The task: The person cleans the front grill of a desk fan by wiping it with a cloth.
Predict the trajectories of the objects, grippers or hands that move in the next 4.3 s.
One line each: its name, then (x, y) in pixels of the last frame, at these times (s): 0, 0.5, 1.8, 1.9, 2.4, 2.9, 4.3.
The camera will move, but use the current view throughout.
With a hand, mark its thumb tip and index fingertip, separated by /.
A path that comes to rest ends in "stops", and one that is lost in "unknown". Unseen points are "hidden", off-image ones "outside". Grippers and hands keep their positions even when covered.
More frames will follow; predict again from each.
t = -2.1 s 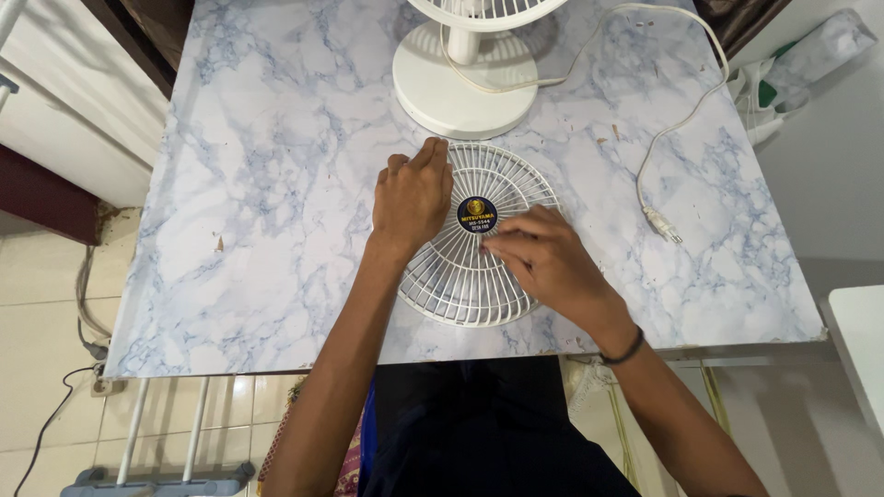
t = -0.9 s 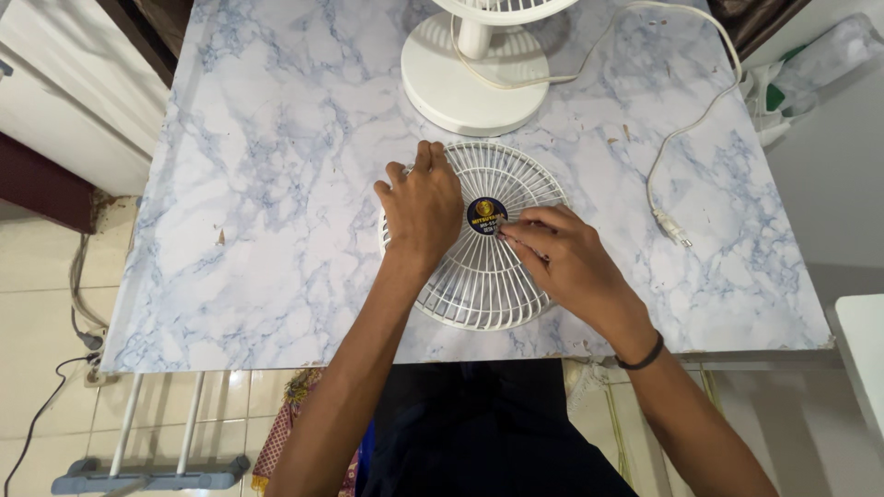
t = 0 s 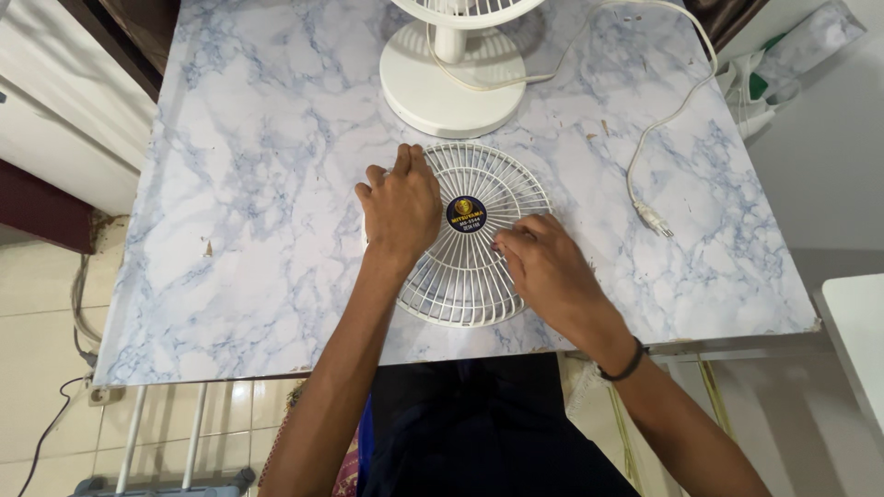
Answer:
small patterned cloth: (500, 246) (501, 244) (515, 236) (519, 228) (525, 229) (524, 229) (515, 202)
right hand: (504, 249)/(498, 239) (507, 247)/(503, 242) (504, 237)/(506, 232) (505, 231)/(507, 228) (513, 232)/(514, 223) (508, 231)/(509, 222) (498, 204)/(494, 193)

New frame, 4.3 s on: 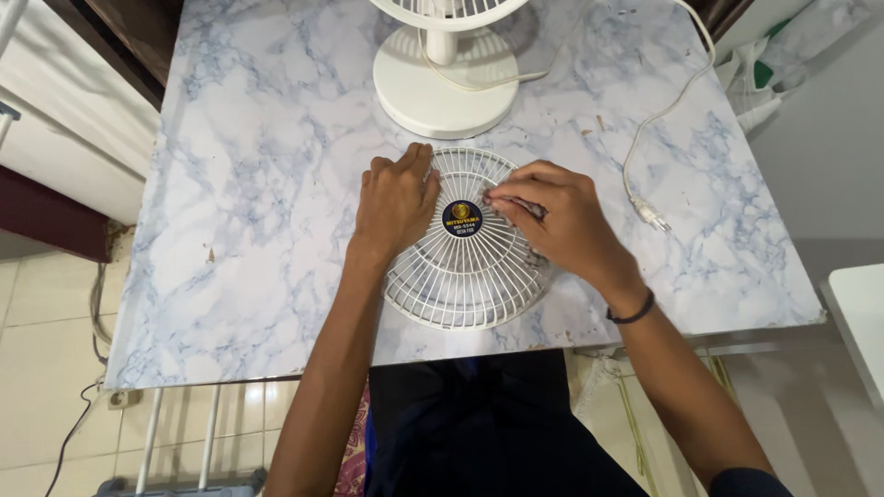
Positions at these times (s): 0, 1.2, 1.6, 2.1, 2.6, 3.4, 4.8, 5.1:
small patterned cloth: (514, 203) (492, 224) (483, 232) (477, 258) (481, 259) (479, 252) (497, 229) (527, 241)
left hand: (432, 177)/(426, 148) (450, 180)/(441, 147) (453, 167)/(433, 139) (458, 174)/(445, 145) (459, 177)/(448, 149) (460, 177)/(448, 144) stops
right hand: (497, 206)/(493, 195) (493, 236)/(483, 217) (483, 238)/(471, 219) (490, 252)/(477, 249) (494, 247)/(480, 251) (499, 243)/(480, 246) (480, 231)/(477, 219) (506, 248)/(508, 236)

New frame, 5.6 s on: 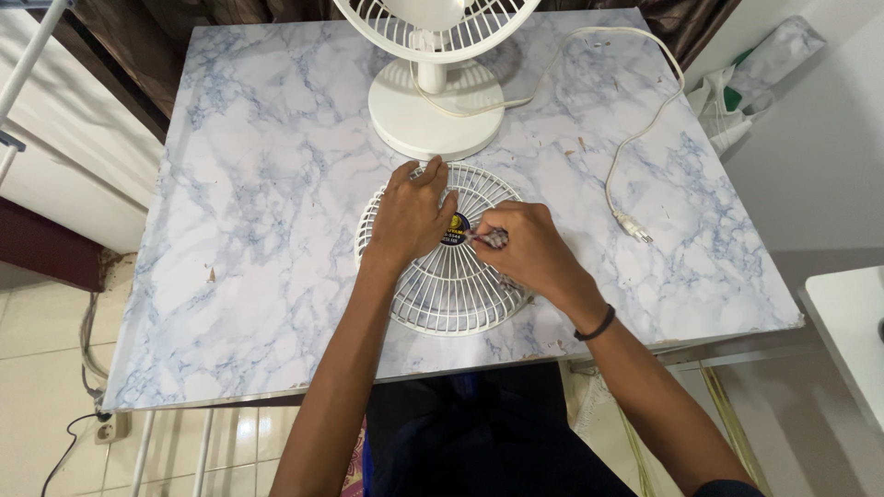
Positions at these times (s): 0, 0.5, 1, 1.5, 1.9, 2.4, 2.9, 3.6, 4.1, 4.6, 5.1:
white round fan grill: (447, 246) (449, 246) (452, 246) (455, 248) (454, 248) (454, 249) (455, 250) (455, 253) (458, 259) (462, 268) (465, 271)
small patterned cloth: (490, 237) (489, 233) (510, 234) (508, 241) (488, 233) (496, 238) (500, 245) (513, 250) (498, 216) (500, 196) (484, 228)
left hand: (453, 195)/(441, 165) (454, 194)/(442, 165) (456, 195)/(444, 166) (458, 195)/(446, 168) (458, 198)/(447, 170) (459, 197)/(447, 169) (460, 198)/(450, 171) (453, 195)/(454, 171) (452, 222)/(417, 186) (473, 280)/(415, 218) (478, 278)/(416, 227)
right hand: (474, 243)/(479, 236) (477, 241)/(479, 232) (491, 240)/(491, 228) (496, 248)/(500, 240) (477, 238)/(481, 231) (492, 245)/(487, 236) (500, 250)/(502, 247) (501, 262)/(501, 252) (500, 219)/(490, 208) (491, 202)/(494, 185) (477, 238)/(478, 224)

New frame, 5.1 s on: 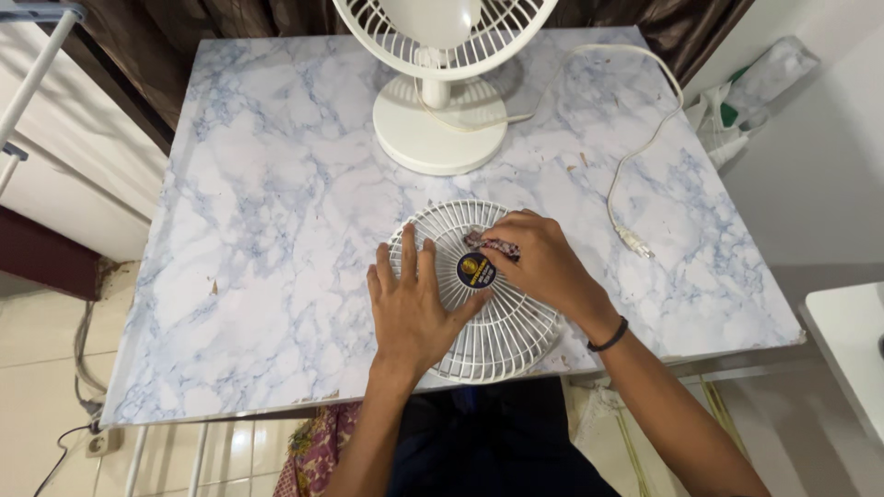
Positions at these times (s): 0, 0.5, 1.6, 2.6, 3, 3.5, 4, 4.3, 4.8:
small patterned cloth: (492, 244) (485, 242) (478, 240) (491, 226) stops
right hand: (485, 254)/(486, 241) (494, 247)/(485, 240) (481, 251)/(466, 239) (488, 237)/(474, 217) (489, 237)/(487, 207) (491, 235)/(483, 206) (486, 230)/(475, 219) stops

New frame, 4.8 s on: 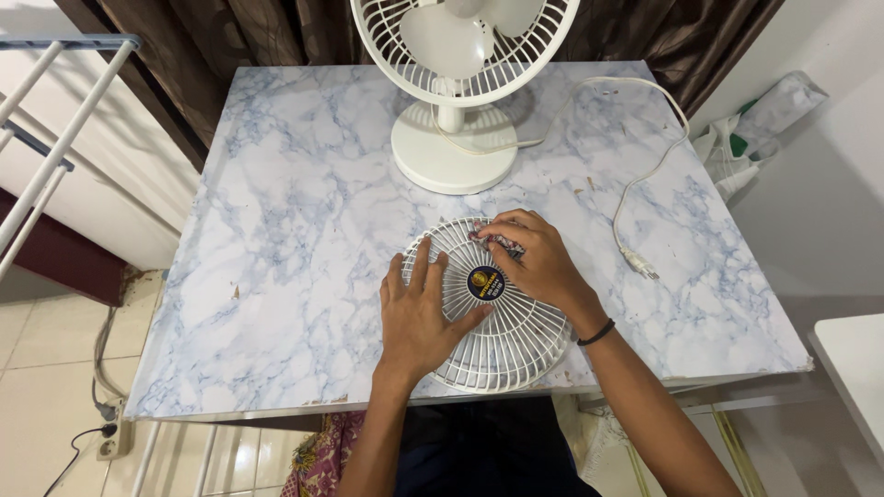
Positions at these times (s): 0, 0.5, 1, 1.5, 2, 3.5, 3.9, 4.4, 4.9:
white round fan grill: (482, 301) (483, 299) (483, 301) (483, 297) (482, 296) (485, 292) (480, 283) stops
small patterned cloth: (499, 243) (499, 240) (499, 241) (497, 240) (493, 241) (492, 226) (494, 230) (492, 226) (489, 219)
left hand: (488, 310)/(441, 256) (488, 310)/(440, 258) (487, 309)/(442, 256) (486, 306)/(440, 255) (484, 308)/(441, 255) (482, 297)/(448, 239) (453, 214)/(448, 204) stops
right hand: (491, 248)/(482, 235) (493, 246)/(484, 233) (493, 248)/(487, 235) (493, 252)/(486, 235) (489, 252)/(483, 239) (487, 234)/(485, 220) (487, 237)/(484, 227) (484, 234)/(479, 223) (481, 224)/(481, 212)

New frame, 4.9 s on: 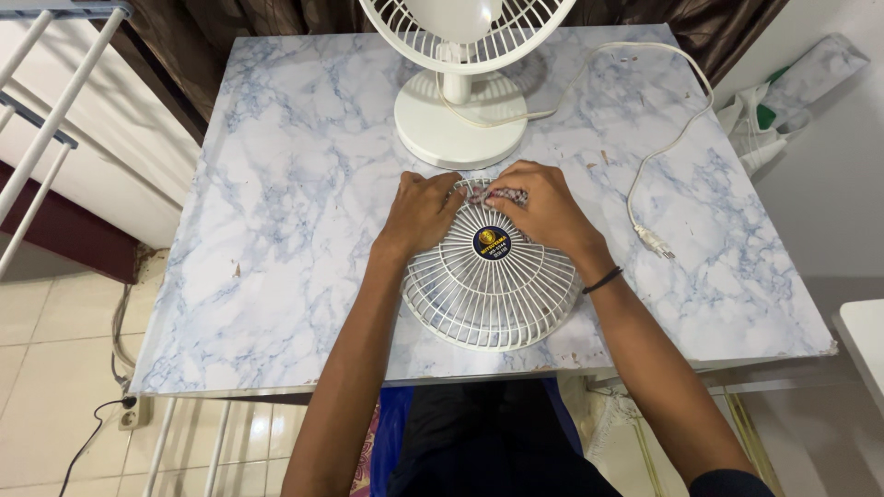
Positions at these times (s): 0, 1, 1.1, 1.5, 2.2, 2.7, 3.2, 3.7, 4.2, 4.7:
small patterned cloth: (499, 196) (493, 196) (495, 205) (488, 197) (491, 213) (492, 215) (489, 213) (484, 209) stops
right hand: (490, 202)/(490, 189) (485, 202)/(484, 190) (488, 212)/(482, 202) (481, 205)/(478, 191) (487, 226)/(481, 214) (485, 228)/(479, 218) (485, 225)/(477, 215) (483, 222)/(473, 212) (476, 218)/(467, 211) (472, 218)/(464, 212)

